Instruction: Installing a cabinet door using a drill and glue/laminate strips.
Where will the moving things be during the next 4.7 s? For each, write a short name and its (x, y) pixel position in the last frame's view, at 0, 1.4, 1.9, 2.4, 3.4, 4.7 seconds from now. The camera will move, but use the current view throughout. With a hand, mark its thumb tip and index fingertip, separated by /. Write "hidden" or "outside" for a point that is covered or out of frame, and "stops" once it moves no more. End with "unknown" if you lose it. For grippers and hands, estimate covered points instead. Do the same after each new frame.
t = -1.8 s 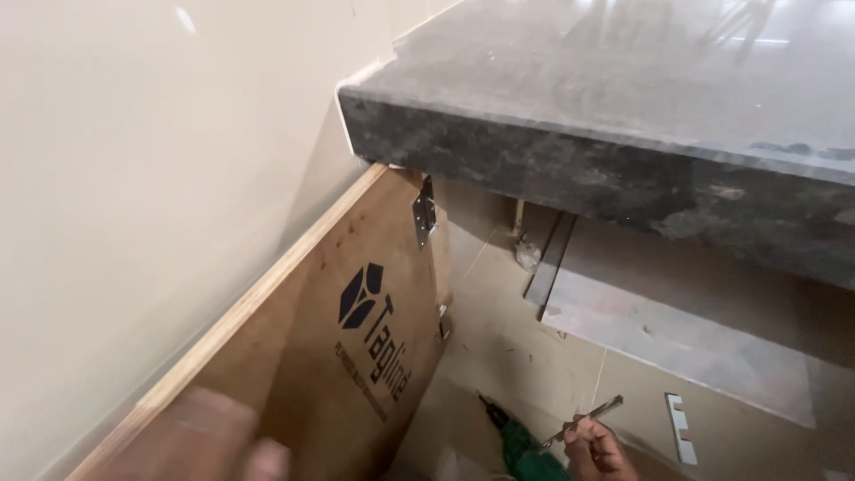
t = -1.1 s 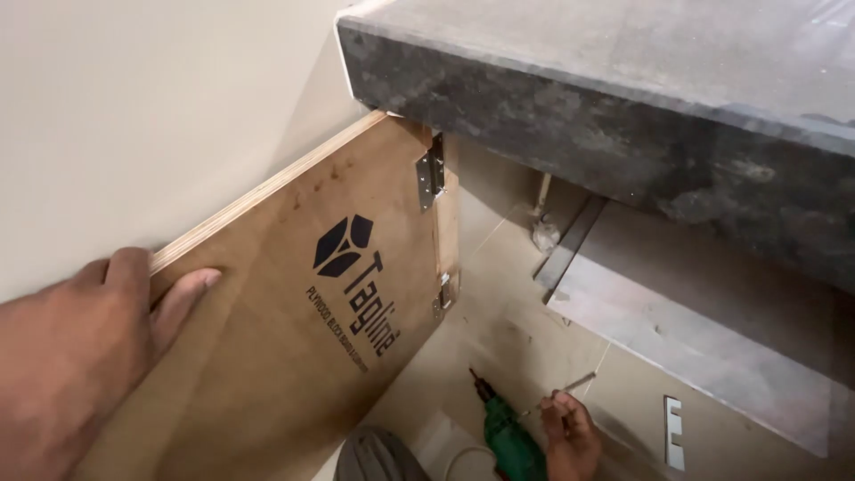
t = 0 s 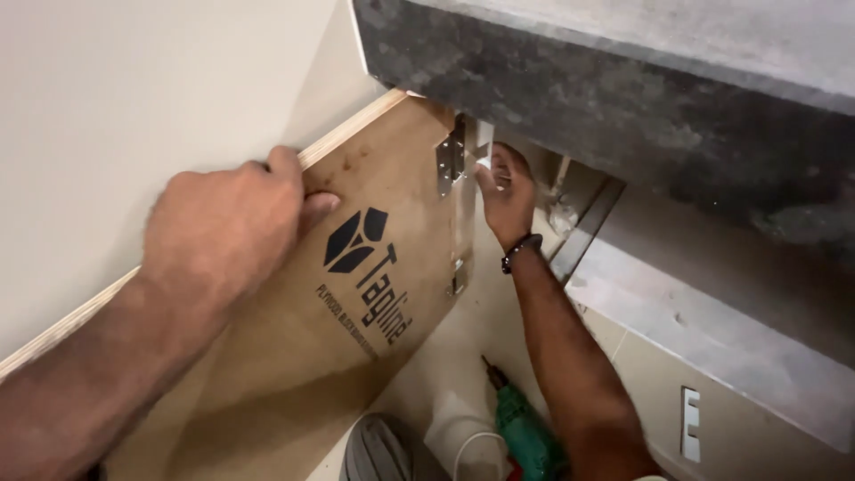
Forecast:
plywood cabinet door with Tagline logo: (305, 318) (311, 321) (313, 318) (319, 310) (327, 303) (350, 293)
white notched laminate strips: (484, 147) (472, 143) (469, 144) (473, 139) (468, 135) hidden
left hand: (332, 196)/(264, 190) (329, 208)/(266, 203) (339, 198)/(274, 196) (352, 190)/(292, 185) (369, 178)/(313, 174) (503, 179)/(504, 161)
right hand: (476, 166)/(490, 146) (468, 151)/(473, 130) (470, 149)/(472, 136) (473, 142)/(472, 137) (478, 151)/(475, 134) (467, 183)/(484, 164)

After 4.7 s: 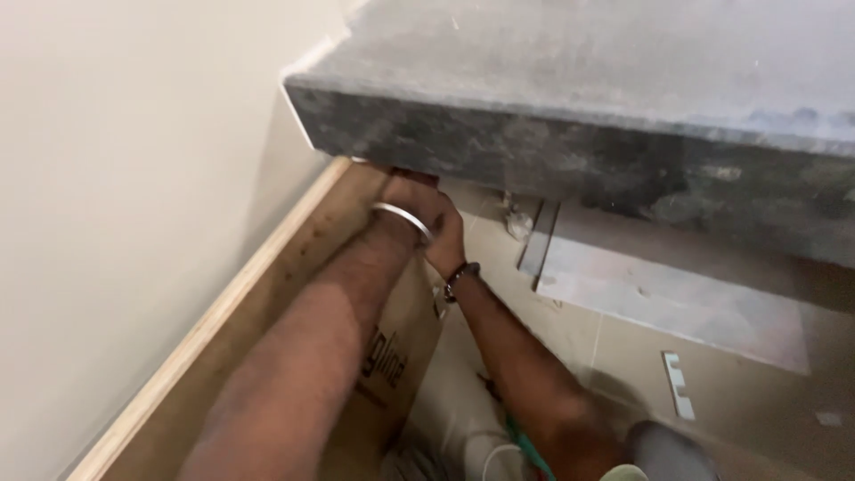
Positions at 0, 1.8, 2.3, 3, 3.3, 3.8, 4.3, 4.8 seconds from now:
green corded electric drill: (526, 444) (530, 459) (552, 423) (536, 365) (551, 315) (544, 289) stops
left hand: (439, 206)/(437, 187) (408, 218)/(407, 208) (421, 219)/(422, 198) (399, 220)/(396, 214) (427, 226)/(423, 217) (428, 238)/(427, 229) (417, 264)/(421, 252) (434, 217)/(440, 201)
right hand: (403, 220)/(416, 197) (569, 471)/(512, 459) (649, 453)/(621, 432) (522, 423)/(518, 414) (525, 375)/(521, 364) (520, 357)/(519, 348) (518, 353)/(515, 340) (521, 347)/(517, 337)

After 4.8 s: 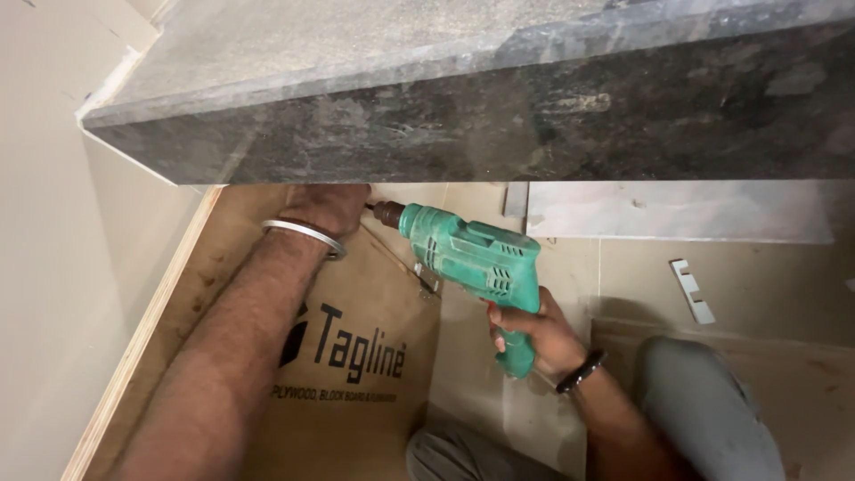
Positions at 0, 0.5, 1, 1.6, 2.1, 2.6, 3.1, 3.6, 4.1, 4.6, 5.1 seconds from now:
green corded electric drill: (477, 258) (474, 248) (471, 240) (460, 245) (467, 245) (455, 245) (457, 243) (450, 242) (452, 242) (450, 232) (455, 234)
left hand: (365, 197)/(369, 176) (358, 184)/(363, 160) (357, 157)/(353, 140) (339, 154)/(334, 121) (379, 218)/(405, 209) (362, 206)/(391, 203) (365, 196)/(390, 197) (359, 195)/(384, 191) (362, 191)/(389, 192) (358, 185)/(385, 189) (348, 189)/(375, 193)
right hand: (493, 316)/(488, 305) (500, 305)/(488, 285) (496, 295)/(483, 268) (486, 293)/(478, 260) (489, 288)/(478, 276) (470, 286)/(465, 272) (481, 300)/(471, 278) (473, 298)/(464, 277) (475, 299)/(464, 277) (467, 288)/(463, 267) (480, 276)/(480, 260)

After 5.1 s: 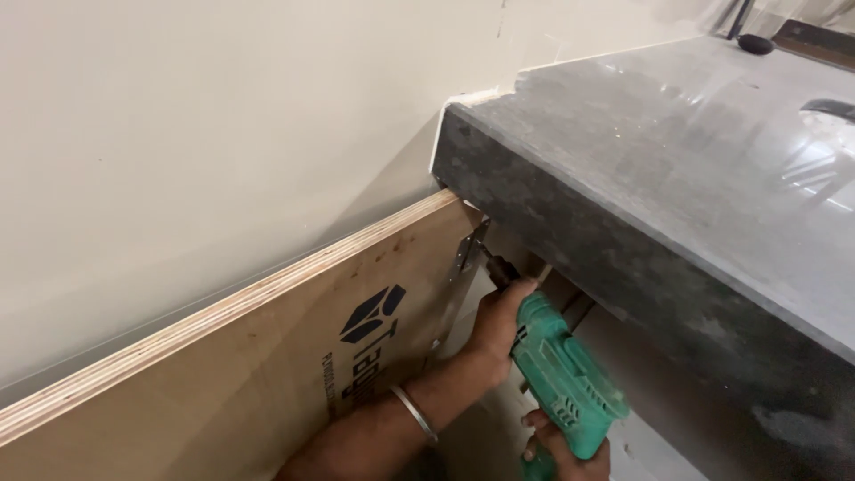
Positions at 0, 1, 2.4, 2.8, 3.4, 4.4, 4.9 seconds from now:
green corded electric drill: (564, 374) (574, 371) outside outside outside outside outside
right hand: (544, 419)/(549, 405) (549, 412)/(554, 392) outside outside outside outside outside

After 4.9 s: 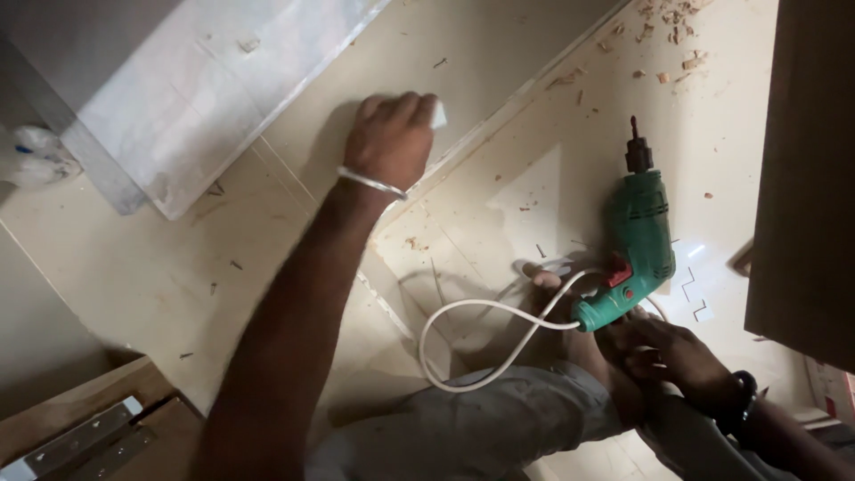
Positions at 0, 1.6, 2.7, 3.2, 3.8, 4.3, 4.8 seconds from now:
white notched laminate strips: (417, 111) (471, 270) (425, 259) (453, 252) (426, 253) (401, 243) (419, 231)
white notched laminate strips: hidden (363, 120) (363, 120) (363, 120) (363, 120) (374, 159) (411, 224)
left hand: (421, 133)/(425, 105) (467, 255)/(464, 219) (422, 249)/(434, 227) (456, 249)/(467, 219) (429, 248)/(440, 219) (409, 239)/(412, 213) (427, 236)/(429, 205)
right hand: (643, 327)/(623, 337) (610, 294)/(606, 273) (449, 175)/(442, 158) unknown

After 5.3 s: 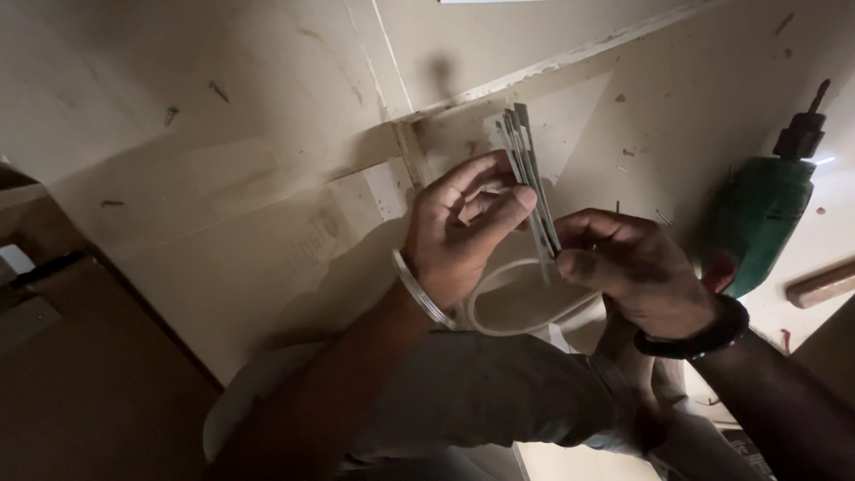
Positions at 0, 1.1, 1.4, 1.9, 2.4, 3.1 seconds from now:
white notched laminate strips: (526, 190) (498, 195) (496, 197) (500, 199) (525, 258) (608, 345)
white notched laminate strips: (538, 178) (561, 118) stops
left hand: (527, 198)/(526, 165) (495, 203)/(494, 181) (495, 201)/(491, 176) (502, 205)/(464, 129) (523, 266)/(506, 174) (615, 350)/(604, 235)
right hand: (565, 269)/(548, 247) (516, 247)/(510, 234) (522, 248)/(527, 230) (519, 282)/(517, 231) (555, 328)/(548, 283) (614, 413)/(608, 358)

